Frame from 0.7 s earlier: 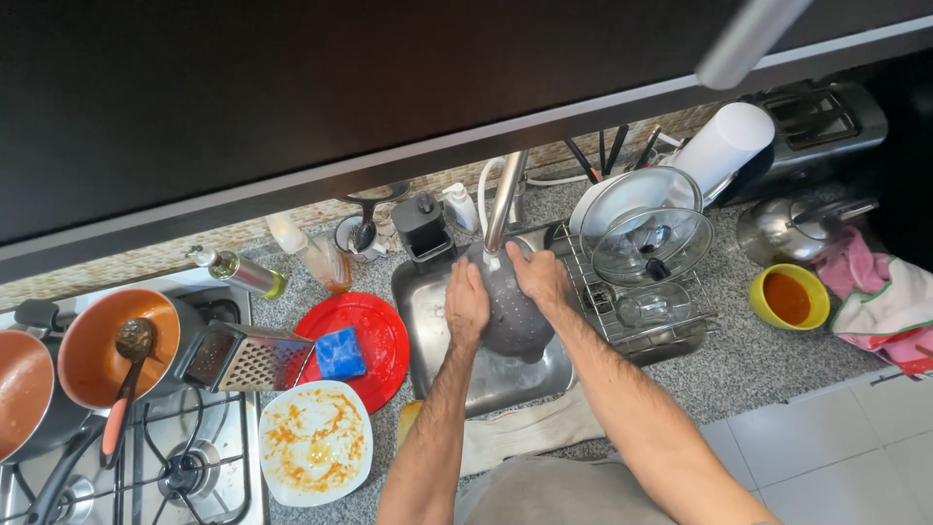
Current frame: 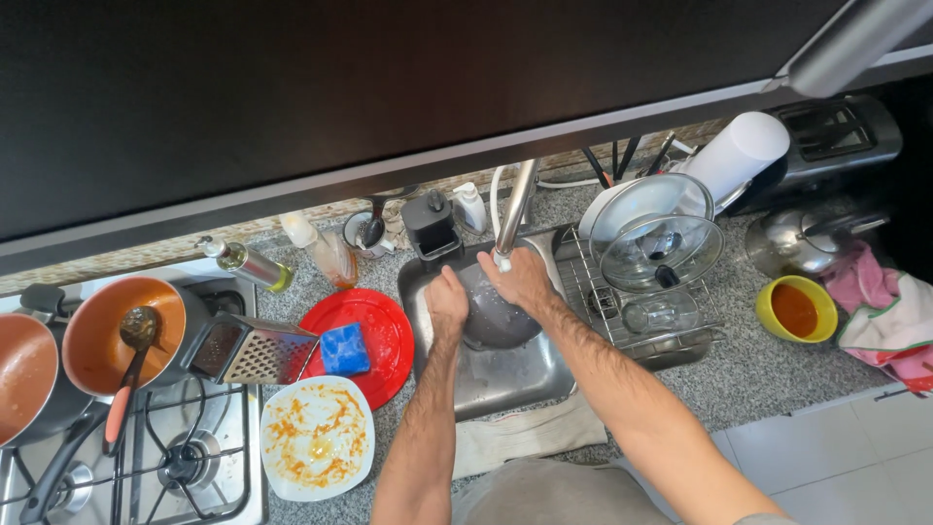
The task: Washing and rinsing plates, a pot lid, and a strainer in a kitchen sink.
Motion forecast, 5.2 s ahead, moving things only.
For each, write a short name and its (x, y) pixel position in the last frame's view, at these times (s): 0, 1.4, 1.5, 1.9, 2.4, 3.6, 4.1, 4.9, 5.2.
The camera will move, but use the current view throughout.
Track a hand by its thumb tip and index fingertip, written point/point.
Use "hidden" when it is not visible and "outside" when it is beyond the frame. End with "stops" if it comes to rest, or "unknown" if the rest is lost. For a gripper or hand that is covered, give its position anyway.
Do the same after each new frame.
gray plastic strainer: (493, 303) (492, 294) (497, 292) (485, 297) (487, 305) (508, 295) (500, 294) (515, 338) (582, 307)
left hand: (446, 267)/(457, 287) (466, 296)/(464, 305) (494, 306)/(476, 305) (460, 317)/(443, 333) (461, 324)/(453, 324) (465, 332)/(458, 310) (460, 329)/(457, 307) (468, 340)/(468, 342) (521, 285)/(520, 301)
right hand: (482, 256)/(494, 273) (513, 254)/(505, 258) (511, 265)/(512, 255) (506, 315)/(496, 306) (524, 345)/(521, 339) (508, 353)/(494, 334) (514, 329)/(524, 301) (536, 375)/(552, 355) (615, 299)/(628, 291)

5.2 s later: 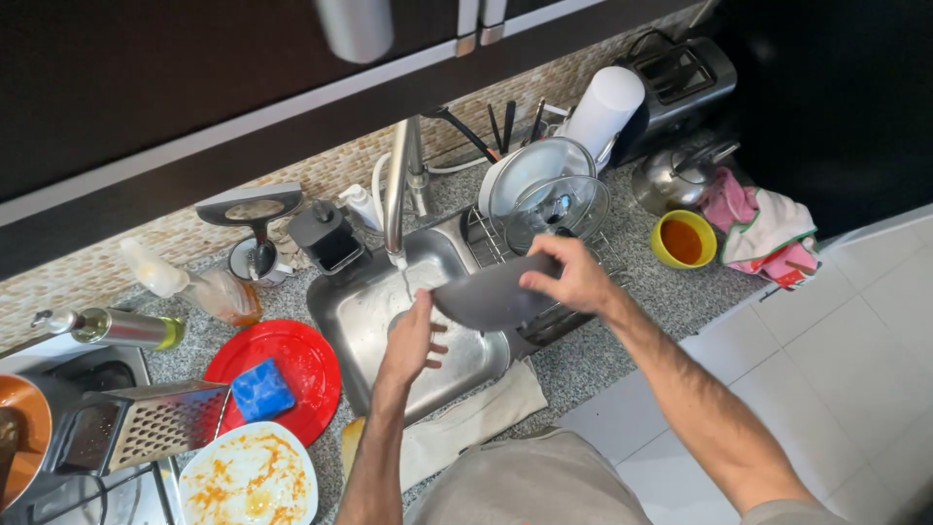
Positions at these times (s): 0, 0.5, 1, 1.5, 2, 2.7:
gray plastic strainer: (493, 295) (559, 207) (548, 209) (548, 209) (544, 206) (539, 195)
clear drinking glass: (570, 278) (570, 278) (570, 278) (570, 278) (557, 278) (518, 290)
left hand: (423, 290)/(431, 304) (525, 262)/(506, 260) (521, 255)/(486, 237) (498, 267)/(474, 251) (568, 287)/(542, 278) (543, 298)/(519, 269)
right hand: (517, 282)/(527, 270) (592, 154)/(602, 150) (619, 201)/(630, 189) (607, 232)/(618, 222) (542, 254)/(584, 163) (544, 230)/(583, 159)

